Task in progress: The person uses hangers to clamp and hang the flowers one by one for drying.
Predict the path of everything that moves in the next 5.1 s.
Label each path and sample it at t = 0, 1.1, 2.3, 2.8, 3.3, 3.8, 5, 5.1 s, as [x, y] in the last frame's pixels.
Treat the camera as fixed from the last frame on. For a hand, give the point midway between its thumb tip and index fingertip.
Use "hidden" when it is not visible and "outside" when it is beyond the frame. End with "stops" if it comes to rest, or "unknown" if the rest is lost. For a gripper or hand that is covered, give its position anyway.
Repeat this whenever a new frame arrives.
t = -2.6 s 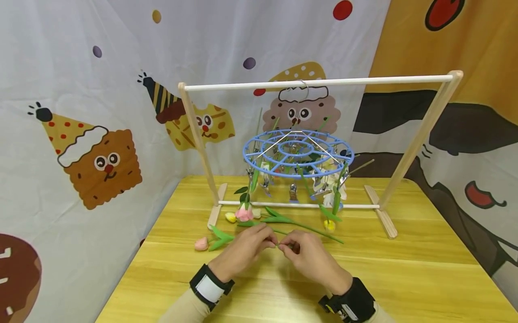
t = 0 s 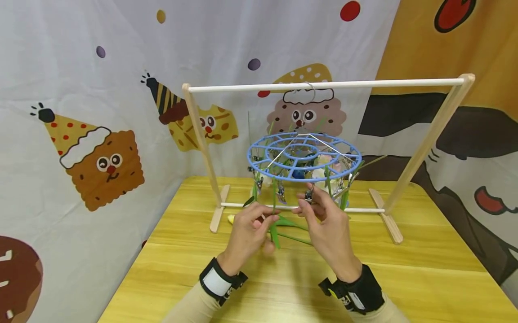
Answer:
pink tulip: [274, 222] [295, 216] [298, 214] [297, 214] [296, 215] [305, 214] [331, 212] [331, 212]
left hand: [282, 218] [296, 214] [301, 213] [302, 214] [302, 214] [303, 215] [288, 228] [286, 228]
right hand: [307, 195] [314, 193] [312, 196] [310, 196] [307, 196] [308, 194] [328, 194] [331, 195]

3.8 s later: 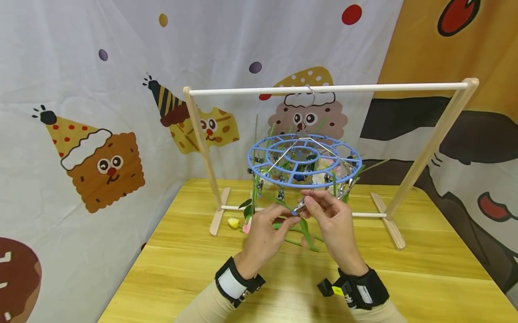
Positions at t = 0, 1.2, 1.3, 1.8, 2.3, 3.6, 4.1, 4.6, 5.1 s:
pink tulip: [302, 222] [329, 220] [328, 220] [317, 221] stops
yellow tulip: [269, 233] [269, 233] [269, 233] [269, 233] [269, 233] [266, 242] stops
left hand: [303, 219] [288, 232] [286, 232] [294, 241] [295, 244] [285, 249] stops
right hand: [308, 198] [329, 198] [331, 199] [342, 213] [312, 229] [300, 240] [300, 246] [302, 255] [305, 252]

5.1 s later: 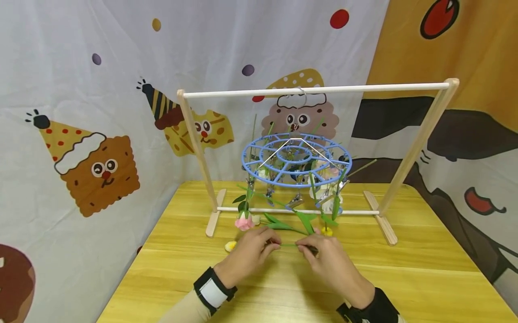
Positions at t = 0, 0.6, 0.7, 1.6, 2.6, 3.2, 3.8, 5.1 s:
yellow tulip: [263, 243] [259, 239] [258, 239] [251, 220] [260, 221] [269, 220] [275, 219] [288, 218]
left hand: [284, 247] [270, 244] [268, 242] [257, 221] [268, 222] [278, 220] [284, 219] [292, 217]
right hand: [300, 250] [296, 235] [296, 228] [276, 209] [282, 202] [283, 200] [290, 195] [297, 194]

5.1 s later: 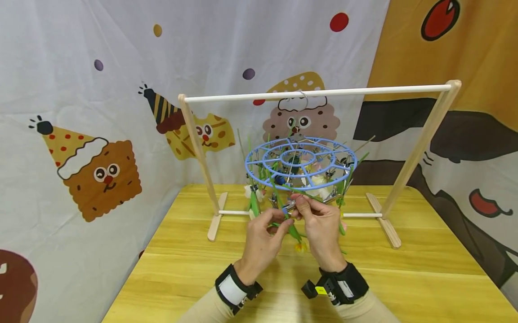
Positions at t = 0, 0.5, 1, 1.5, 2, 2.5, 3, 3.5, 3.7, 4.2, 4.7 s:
white tulip: [289, 234] [289, 234] [289, 234] [289, 234] [289, 234] [289, 234] [289, 234] [291, 234] [288, 239] [280, 247] [262, 246]
left hand: [294, 220] [295, 220] [297, 224] [297, 229] [301, 234] [301, 238] [299, 237] [292, 236] [290, 235] [283, 241] [270, 250]
right hand: [298, 197] [295, 198] [300, 200] [308, 206] [317, 218] [321, 232] [323, 242] [321, 253] [321, 255] [319, 254] [313, 255]

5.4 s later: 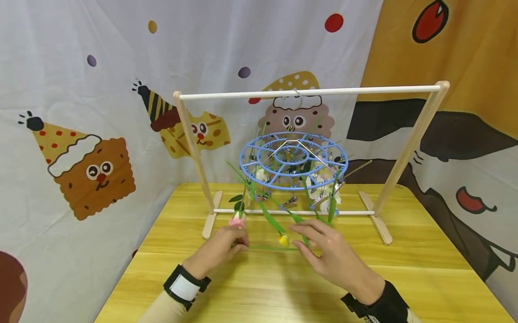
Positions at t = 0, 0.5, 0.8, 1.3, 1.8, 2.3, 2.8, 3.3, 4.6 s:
white tulip: [240, 246] [232, 238] [233, 230] [233, 222] [232, 220] [235, 221] [241, 223] [245, 227] [243, 229]
left hand: [249, 249] [241, 239] [238, 231] [237, 226] [236, 221] [239, 221] [244, 222] [248, 225] [247, 227]
right hand: [295, 238] [296, 210] [296, 199] [293, 199] [310, 197] [332, 190] [345, 196] [299, 196] [332, 187]

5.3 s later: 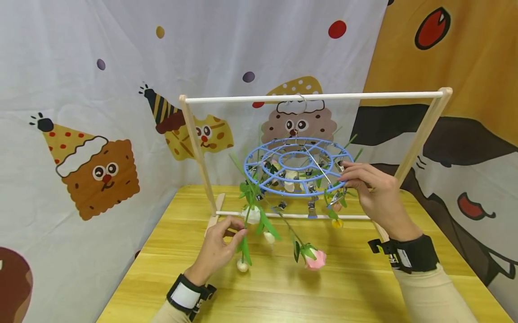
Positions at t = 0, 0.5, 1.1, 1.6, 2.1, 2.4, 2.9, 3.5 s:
white tulip: [244, 233] [244, 234] [244, 235] [248, 236] [254, 236] [263, 239] [284, 240] [297, 233]
left hand: [248, 232] [248, 234] [249, 234] [252, 235] [258, 233] [266, 235] [285, 236] [298, 231]
right hand: [347, 180] [346, 181] [345, 180] [331, 211] [306, 207] [301, 207] [299, 209] [302, 203]

